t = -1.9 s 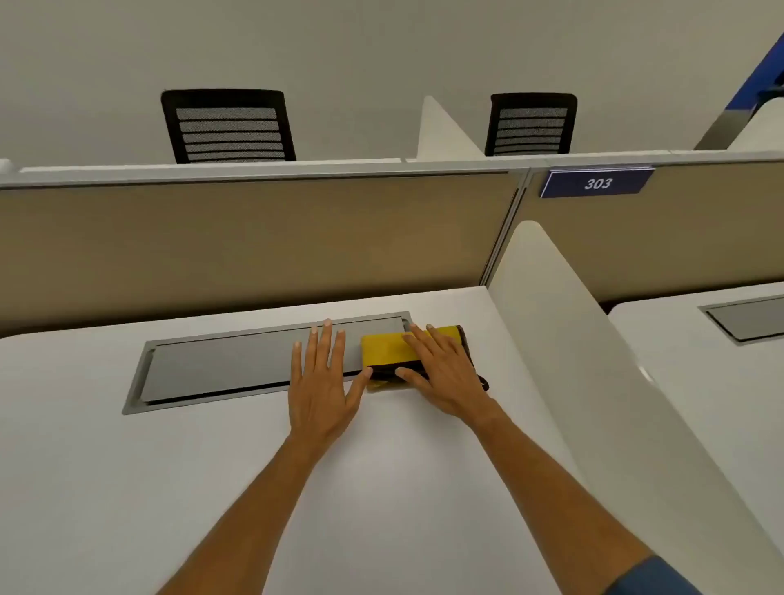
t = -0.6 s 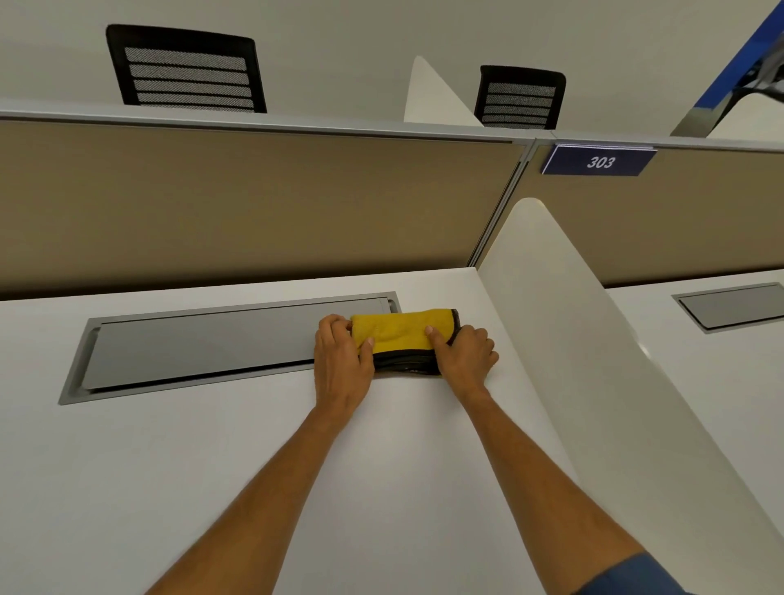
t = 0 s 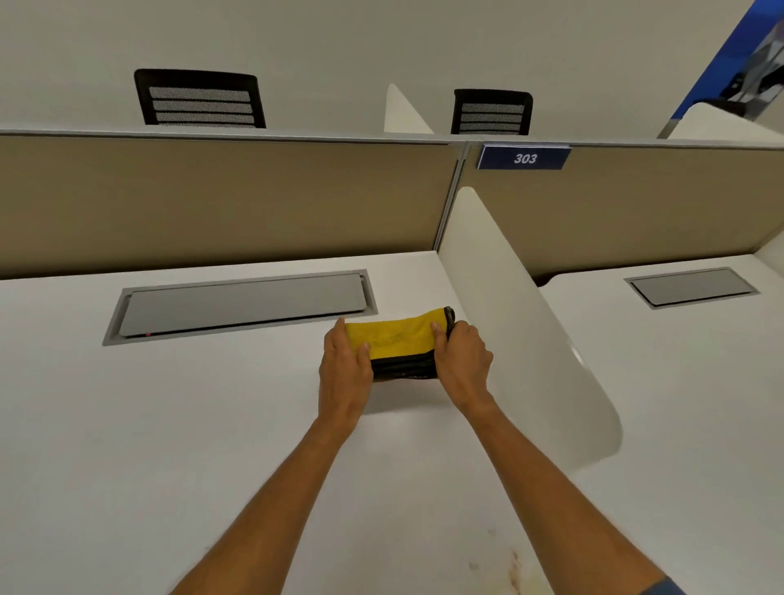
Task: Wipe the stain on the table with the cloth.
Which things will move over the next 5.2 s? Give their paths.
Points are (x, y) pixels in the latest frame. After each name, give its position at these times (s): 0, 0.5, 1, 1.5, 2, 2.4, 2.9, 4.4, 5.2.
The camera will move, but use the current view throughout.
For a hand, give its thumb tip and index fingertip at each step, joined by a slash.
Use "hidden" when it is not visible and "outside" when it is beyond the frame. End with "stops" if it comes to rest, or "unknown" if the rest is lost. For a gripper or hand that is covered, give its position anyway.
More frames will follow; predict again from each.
yellow cloth with black trim: (399, 346) (505, 525) (517, 565) (520, 575) (509, 566) (510, 562) outside outside outside
left hand: (365, 347)/(343, 324) (439, 510)/(408, 472) (460, 562)/(428, 519) (377, 543)/(349, 491) (331, 539)/(308, 485) (329, 538)/(307, 485) (332, 539)/(308, 485) (302, 583)/(292, 517) (302, 580)/(293, 516)
right hand: (442, 325)/(455, 340) (537, 468)/(542, 486) (549, 517)/(558, 536) (469, 594)/(450, 523) outside/(443, 531) (484, 569)/(447, 528) outside/(492, 541) outside outside

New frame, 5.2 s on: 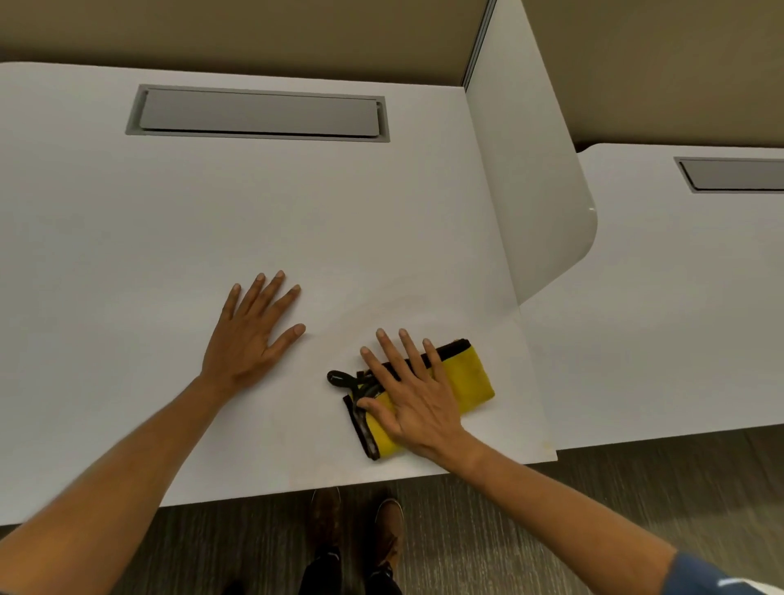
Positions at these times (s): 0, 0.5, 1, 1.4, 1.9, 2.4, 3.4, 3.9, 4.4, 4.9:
yellow cloth with black trim: (420, 397) (410, 397) (425, 346) (457, 343) (508, 372) (476, 445) (357, 357) (488, 341) (533, 385) (541, 462)
left hand: (295, 325)/(291, 286) (294, 324)/(291, 285) (294, 326)/(290, 286) (291, 324)/(287, 285) (291, 324)/(287, 285) (292, 323)/(284, 283) (261, 303)/(251, 275) (272, 308)/(259, 278) stops
right hand: (366, 405)/(364, 352) (411, 425)/(374, 420) (401, 350)/(391, 318) (438, 329)/(443, 301) (490, 360)/(502, 332) (442, 443)/(454, 406) (347, 350)/(332, 319) (470, 326)/(466, 305) (512, 371)/(509, 345) (515, 441)/(522, 412)

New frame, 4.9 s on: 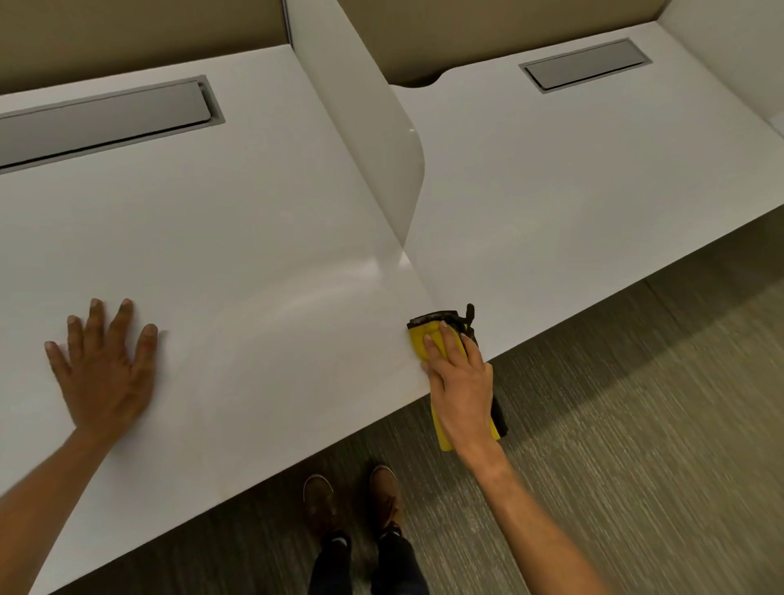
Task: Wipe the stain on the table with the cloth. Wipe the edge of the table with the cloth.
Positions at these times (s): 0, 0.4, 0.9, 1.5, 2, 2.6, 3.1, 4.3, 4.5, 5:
yellow cloth with black trim: (456, 378) (433, 389) (299, 436) (272, 363) (397, 312) (399, 316) (488, 293) (439, 305) (450, 316) (485, 372)
left hand: (149, 331)/(123, 308) (150, 331)/(122, 308) (148, 331)/(123, 307) (141, 332)/(120, 306) (142, 332)/(121, 305) (285, 247)/(271, 220) (322, 240)/(303, 216) stops
right hand: (429, 368)/(428, 340) (408, 379)/(406, 348) (273, 458)/(251, 405) (253, 359)/(229, 336) (374, 301)/(369, 278) (381, 293)/(387, 262) (467, 255)/(463, 240) (425, 275)/(418, 261) (432, 292)/(422, 278) (463, 349)/(449, 332)

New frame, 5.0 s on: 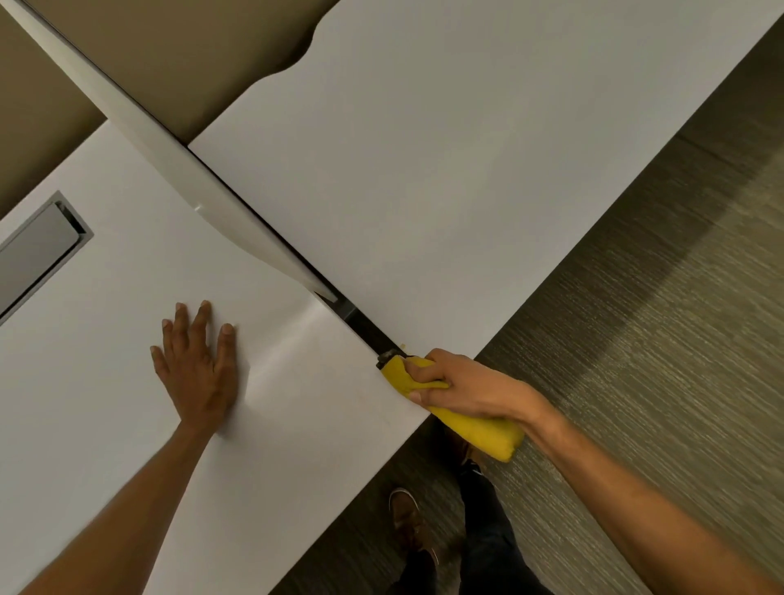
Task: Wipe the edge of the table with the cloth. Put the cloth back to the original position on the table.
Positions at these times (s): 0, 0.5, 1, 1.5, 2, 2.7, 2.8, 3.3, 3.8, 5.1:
yellow cloth with black trim: (450, 406) (456, 458) (417, 483) (373, 541) outside outside (300, 506) (331, 400) (408, 336) (283, 437)
left hand: (223, 329)/(199, 308) (225, 330)/(203, 309) (225, 330)/(203, 309) (227, 329)/(205, 307) (229, 327)/(208, 305) (217, 332)/(210, 310) (213, 331)/(208, 309) (206, 331)/(206, 308) (207, 332)/(205, 307) (217, 442)/(226, 458)
right hand: (411, 394)/(398, 369) (428, 420)/(423, 395) (413, 444)/(435, 415) (369, 500)/(363, 484) outside (256, 579)/(248, 519) (287, 508)/(255, 461) (317, 401)/(291, 375) (397, 342)/(376, 303) (307, 411)/(297, 369)

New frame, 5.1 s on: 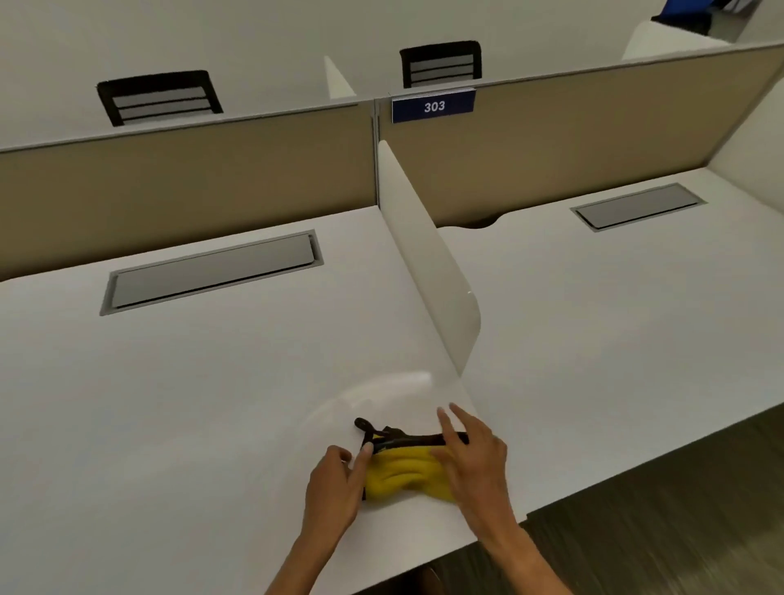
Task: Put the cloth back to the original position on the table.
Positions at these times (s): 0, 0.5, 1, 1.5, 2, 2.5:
yellow cloth with black trim: (413, 469) (424, 464) (357, 377) (274, 249) (307, 251) (305, 254)
left hand: (369, 444)/(354, 462) (389, 450)/(366, 468) (310, 377)/(300, 381) (234, 251)/(222, 249) (277, 251)/(267, 249) (268, 242)/(270, 266)
right hand: (440, 459)/(448, 423) (457, 431)/(484, 444) (392, 336)/(401, 338) (304, 223)/(315, 228) (333, 231)/(344, 236) (333, 235)/(351, 228)

